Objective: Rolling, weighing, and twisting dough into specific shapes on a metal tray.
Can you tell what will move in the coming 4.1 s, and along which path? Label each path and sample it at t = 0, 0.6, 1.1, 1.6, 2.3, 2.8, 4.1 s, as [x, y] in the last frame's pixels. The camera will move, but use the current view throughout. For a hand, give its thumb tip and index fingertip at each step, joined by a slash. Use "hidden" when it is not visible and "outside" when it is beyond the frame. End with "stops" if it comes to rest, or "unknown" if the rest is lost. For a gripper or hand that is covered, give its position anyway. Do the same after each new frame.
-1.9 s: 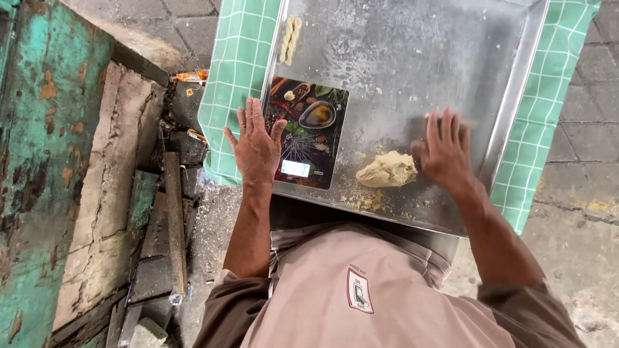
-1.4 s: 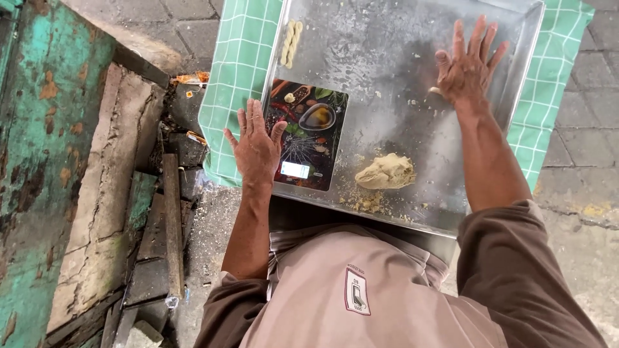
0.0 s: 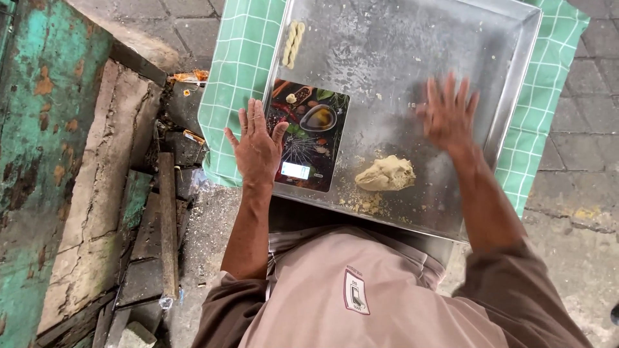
thin dough strand: [441, 126] [442, 124] [448, 94] [441, 126] [438, 136] [447, 88] [425, 108]
right hand: [420, 108]/[431, 80] [412, 148]/[431, 122] [428, 62]/[443, 34] [418, 125]/[428, 100] [411, 149]/[423, 122] [430, 80]/[450, 49] [411, 108]/[412, 100]

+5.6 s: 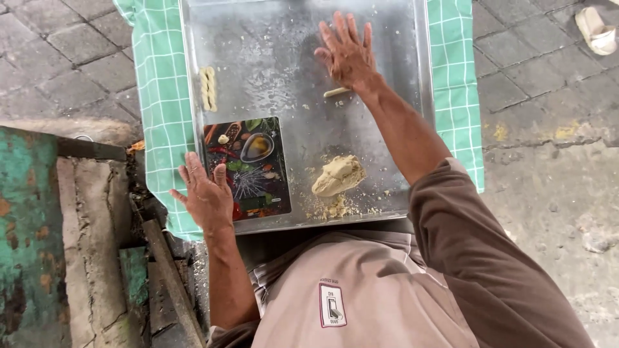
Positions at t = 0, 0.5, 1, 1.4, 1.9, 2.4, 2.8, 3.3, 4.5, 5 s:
thin dough strand: [346, 89] [360, 113] [357, 118] [358, 118] [358, 118] [350, 103] [344, 95] [337, 84] [348, 99] [339, 73]
right hand: [316, 56]/[320, 27] [376, 112]/[374, 93] [380, 113]/[384, 111] [384, 135]/[383, 137] [367, 149]/[361, 147] [331, 71]/[333, 37] [312, 106]/[309, 72] [296, 55]/[298, 20] [307, 112]/[307, 78] [326, 84]/[333, 47]

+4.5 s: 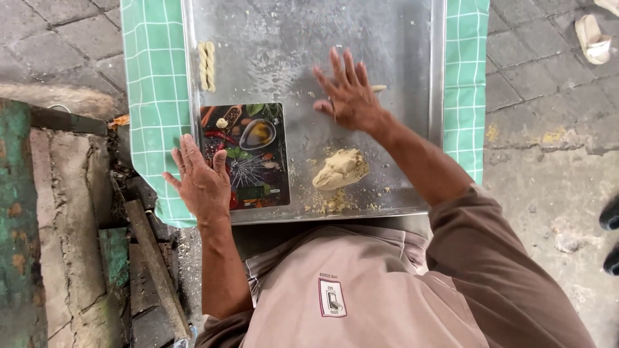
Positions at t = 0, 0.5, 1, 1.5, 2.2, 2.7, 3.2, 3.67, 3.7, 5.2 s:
thin dough strand: [356, 91] [349, 62] [355, 87] [355, 101] [370, 120] [370, 141] [362, 138] [361, 141] [362, 143] [353, 154]
left hand: [225, 152]/[186, 137] [222, 154]/[186, 137] [225, 150]/[188, 136] [224, 153]/[187, 137] [295, 149]/[293, 122] [364, 158]/[365, 143] [356, 160]/[362, 137] [355, 157]/[356, 141] [354, 158]/[356, 142] [338, 155]/[347, 143]
right hand: [313, 101]/[314, 64] [335, 73]/[345, 33] [334, 111]/[343, 74] [355, 121]/[357, 96] [381, 117]/[375, 111] [384, 141]/[373, 134] [376, 133]/[370, 122] [373, 148]/[371, 130] [372, 152]/[369, 133] [366, 152]/[357, 150]

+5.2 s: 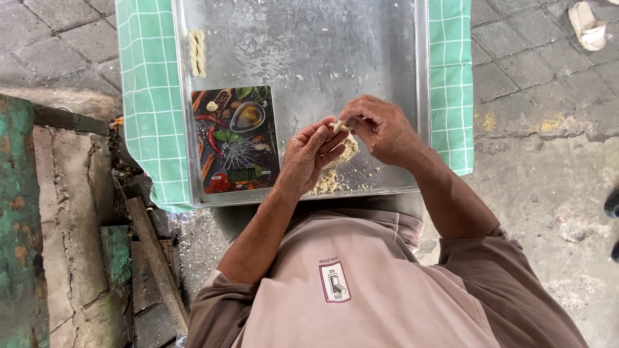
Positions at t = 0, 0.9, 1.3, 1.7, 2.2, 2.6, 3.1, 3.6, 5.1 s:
thin dough strand: [339, 127] [338, 130] [336, 136] [329, 137] [331, 139] [325, 135] [322, 137] [317, 136] [221, 45]
left hand: [324, 128]/[333, 118] [330, 135]/[329, 127] [324, 138]/[324, 133] [313, 134]/[312, 131] [312, 136]/[312, 132] [307, 133]/[306, 130] [304, 135]/[302, 132] [296, 136]/[295, 133] [221, 72]/[218, 68]
right hand: [348, 119]/[340, 118] [346, 135]/[343, 126] [344, 136]/[343, 133] [337, 156]/[339, 141] [340, 147]/[340, 141] [341, 146]/[342, 137] [338, 142]/[339, 139] [338, 141]/[335, 131] [225, 25]/[227, 31]

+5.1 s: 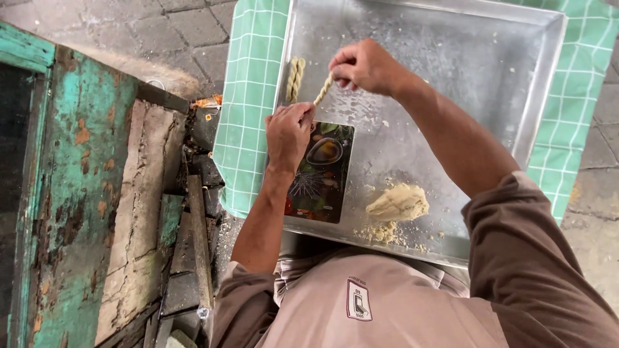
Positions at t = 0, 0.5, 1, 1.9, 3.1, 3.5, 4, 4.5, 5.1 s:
thin dough strand: [323, 90] [306, 77] [305, 79] stops
left hand: [315, 112]/[312, 107] [299, 111]/[302, 106] [298, 110]/[303, 111] [299, 114]/[303, 114] [281, 115]/[294, 107] [282, 140]/[288, 128] [327, 185]/[333, 178] [408, 223]/[421, 198] [406, 218]/[415, 194]
right hand: [333, 72]/[332, 77] [309, 57]/[307, 62] [311, 59]/[308, 58] [317, 52]/[308, 38] [316, 116]/[298, 107] [328, 111]/[312, 103] [408, 168]/[406, 162] [415, 208]/[418, 193] [426, 206]/[432, 190]

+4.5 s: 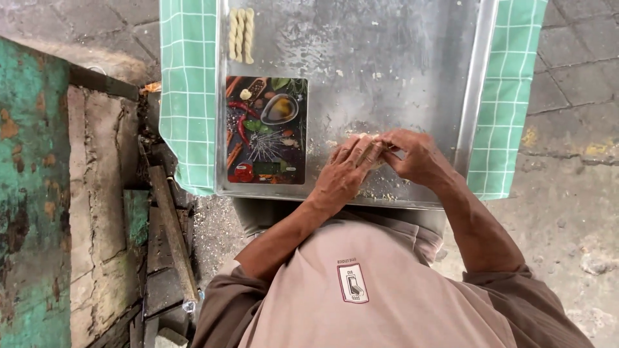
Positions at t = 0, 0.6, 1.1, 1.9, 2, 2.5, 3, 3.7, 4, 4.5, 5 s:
small dough piece: hidden hidden [389, 152] [260, 135] stops
left hand: [372, 173]/[380, 145] [370, 170]/[375, 143] [385, 175]/[388, 152] [235, 135]/[234, 119] [223, 138]/[217, 120] [216, 142]/[208, 121] [217, 142]/[211, 122] [251, 135]/[249, 126] [258, 140]/[256, 132] [362, 187]/[364, 176] [256, 133]/[252, 136]
right hand: [376, 156]/[377, 140] [386, 153]/[391, 136] [388, 155]/[389, 144] [391, 138]/[388, 140] [394, 136]/[392, 139] [407, 133]/[403, 135] [409, 131]/[404, 133] [389, 157]/[395, 154] [391, 160]/[389, 155] [361, 180]/[359, 172] [369, 163]/[364, 161]

